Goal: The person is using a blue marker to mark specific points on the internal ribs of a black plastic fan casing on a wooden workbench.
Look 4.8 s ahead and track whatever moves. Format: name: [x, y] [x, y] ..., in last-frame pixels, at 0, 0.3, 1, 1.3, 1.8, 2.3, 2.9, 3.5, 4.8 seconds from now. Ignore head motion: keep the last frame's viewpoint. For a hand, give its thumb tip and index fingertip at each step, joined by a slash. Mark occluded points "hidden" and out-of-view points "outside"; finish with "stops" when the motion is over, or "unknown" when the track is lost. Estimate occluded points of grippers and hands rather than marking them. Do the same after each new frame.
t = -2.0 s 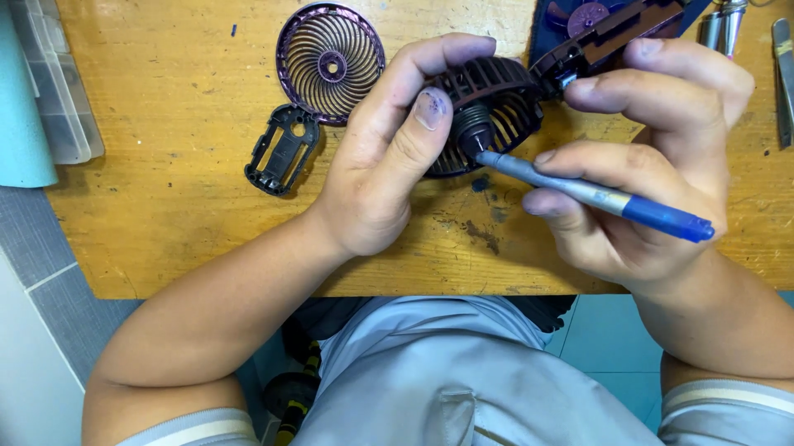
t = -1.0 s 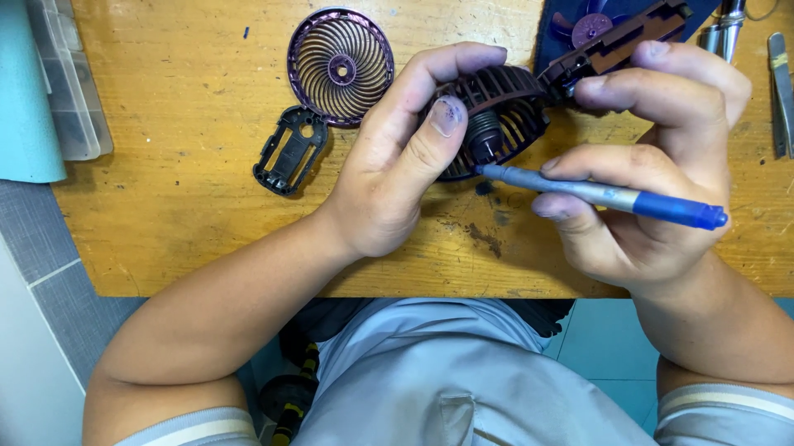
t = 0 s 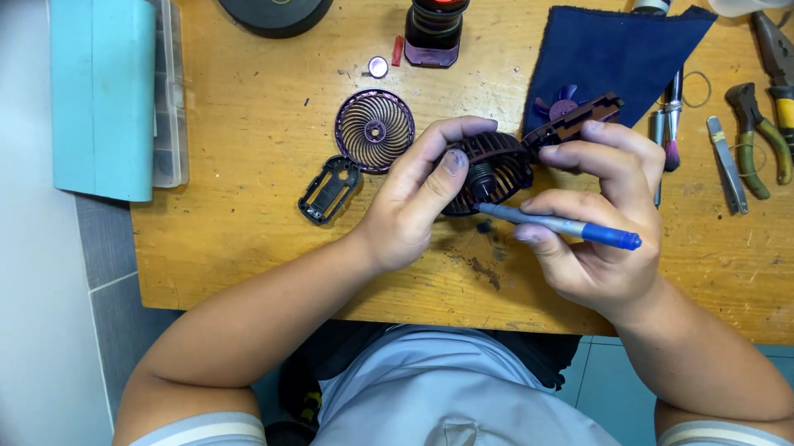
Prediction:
right hand: [526, 230]/[528, 208] [526, 235]/[528, 208] [528, 239]/[525, 208] [528, 241]/[524, 212] [523, 239]/[523, 210] [520, 243]/[516, 211] [521, 245]/[515, 213] [527, 246]/[518, 214] [528, 246]/[520, 212]

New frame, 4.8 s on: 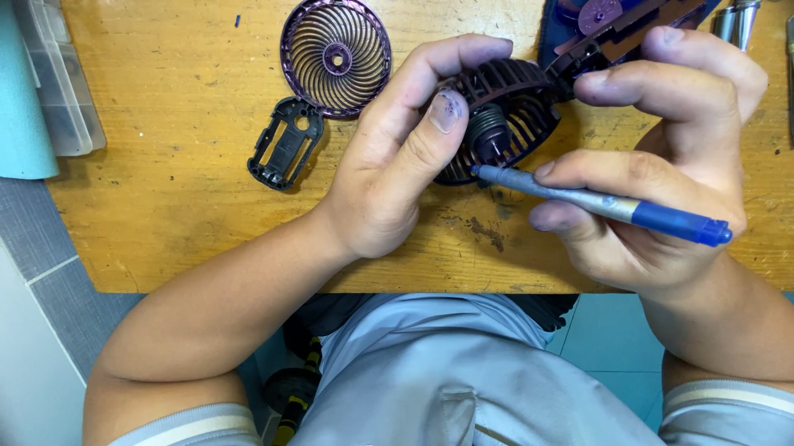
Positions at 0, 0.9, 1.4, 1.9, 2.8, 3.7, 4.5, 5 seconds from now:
blue and grey marker: [602, 203] [603, 204] [607, 204] [680, 207] [671, 207] [623, 213] [626, 201] [615, 199]
left hand: [455, 105]/[499, 49] [455, 104]/[498, 49] [456, 105]/[498, 49] [450, 82]/[501, 34] [454, 122]/[504, 36] [428, 113]/[496, 52] [446, 136]/[507, 56] [445, 131]/[506, 51]
right hand: [547, 220]/[535, 169] [554, 220]/[539, 170] [559, 223]/[542, 172] [634, 227]/[613, 162] [603, 203]/[605, 173] [555, 223]/[561, 179] [550, 205]/[560, 174] [541, 201]/[549, 170]

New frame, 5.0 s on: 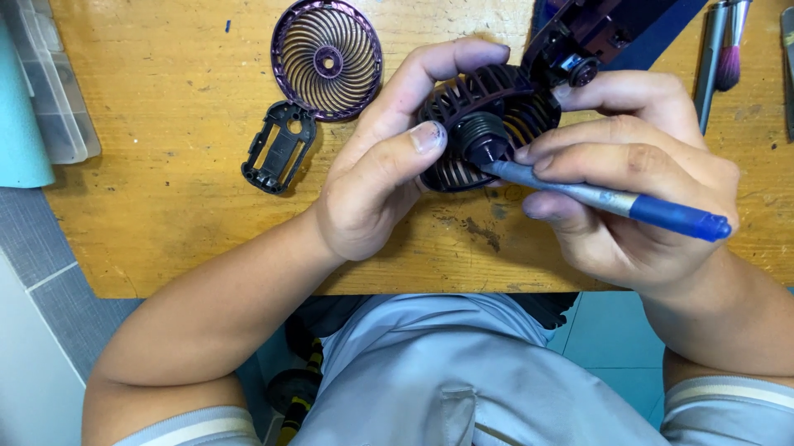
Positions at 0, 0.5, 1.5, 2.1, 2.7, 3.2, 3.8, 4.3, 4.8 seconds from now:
blue and grey marker: [605, 198] [634, 191] [637, 185] [633, 188] [635, 185] [616, 193] [598, 206] [615, 198] [635, 189]
black-purple fan casing with handle: [504, 109] [503, 109] [501, 110] [497, 108] [496, 107] [493, 103] [489, 98] [496, 103] [496, 103]
left hand: [432, 134]/[494, 52] [434, 134]/[497, 53] [436, 138]/[499, 55] [428, 136]/[494, 51] [432, 139]/[500, 51] [433, 123]/[500, 45] [424, 78]/[482, 29] [439, 108]/[490, 39] [439, 104]/[493, 40]
right hand: [532, 201]/[541, 170] [562, 196]/[554, 174] [565, 184]/[564, 167] [567, 190]/[561, 170] [561, 188]/[568, 164] [558, 195]/[549, 170] [533, 208]/[543, 174] [543, 201]/[548, 170] [562, 192]/[570, 164]

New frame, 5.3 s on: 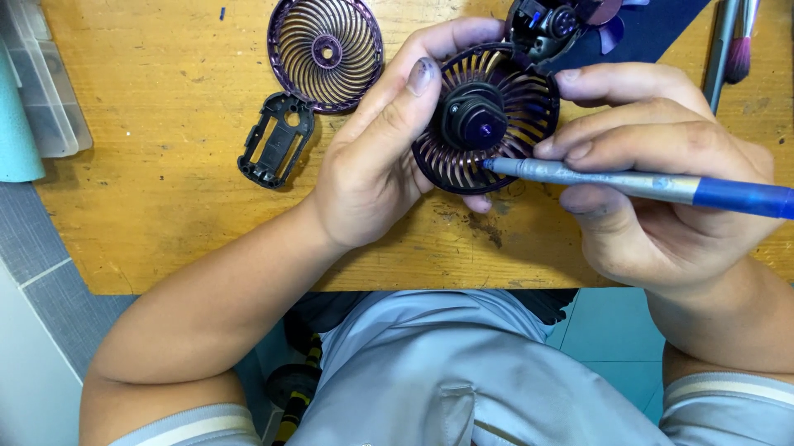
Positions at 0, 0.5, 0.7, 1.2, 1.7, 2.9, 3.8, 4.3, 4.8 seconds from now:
blue and grey marker: [645, 186] [606, 205] [608, 204] [616, 205] [622, 206] [624, 199] [617, 205] [620, 207] [610, 213]
left hand: [433, 76]/[492, 29] [441, 99]/[492, 29] [440, 108]/[491, 30] [444, 122]/[497, 39] [442, 128]/[495, 44] [440, 118]/[490, 42] [435, 129]/[489, 49] stops
right hand: [573, 187]/[584, 155] [536, 211]/[546, 173] [542, 208]/[548, 172] [552, 208]/[554, 172] [552, 209]/[560, 176] [543, 201]/[553, 171] [548, 208]/[554, 173] [547, 210]/[555, 178] [533, 218]/[542, 187]

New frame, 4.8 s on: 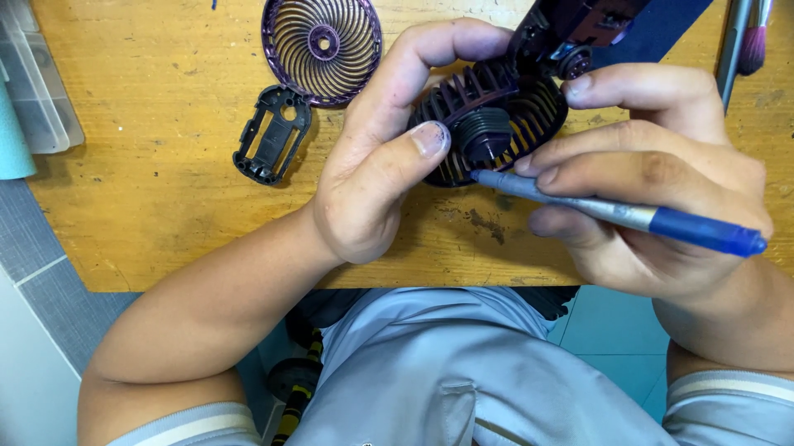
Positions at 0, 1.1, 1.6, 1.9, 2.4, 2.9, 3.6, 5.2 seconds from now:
blue and grey marker: [619, 212] [621, 207] [618, 213] [603, 221] [609, 205] [605, 207] [606, 198] hidden
black-purple fan casing with handle: [504, 102] [502, 104] [500, 104] [494, 101] [499, 98] [500, 92] [507, 90] [497, 58]
left hand: [435, 129]/[493, 41] [435, 131]/[493, 43] [432, 131]/[489, 47] [438, 104]/[488, 43] [441, 98]/[491, 44] [449, 89]/[491, 37] [451, 88]/[495, 36] [454, 44]/[495, 10]

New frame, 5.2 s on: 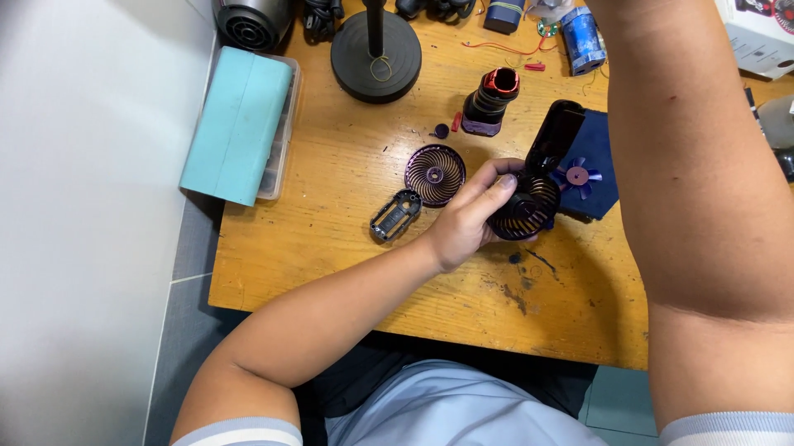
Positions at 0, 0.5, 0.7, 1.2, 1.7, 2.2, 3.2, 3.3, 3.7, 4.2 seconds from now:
blue and grey marker: hidden hidden hidden [695, 211] [614, 250] [581, 252] [580, 248] stops
black-purple fan casing with handle: [530, 192] [528, 192] [527, 192] [515, 181] [517, 187] [524, 190] [528, 197] stops
left hand: [511, 182]/[527, 174] [509, 184]/[524, 175] [508, 183]/[524, 173] [490, 178]/[506, 160] [495, 183]/[510, 166] [501, 187]/[516, 169] [504, 198]/[519, 176] stops

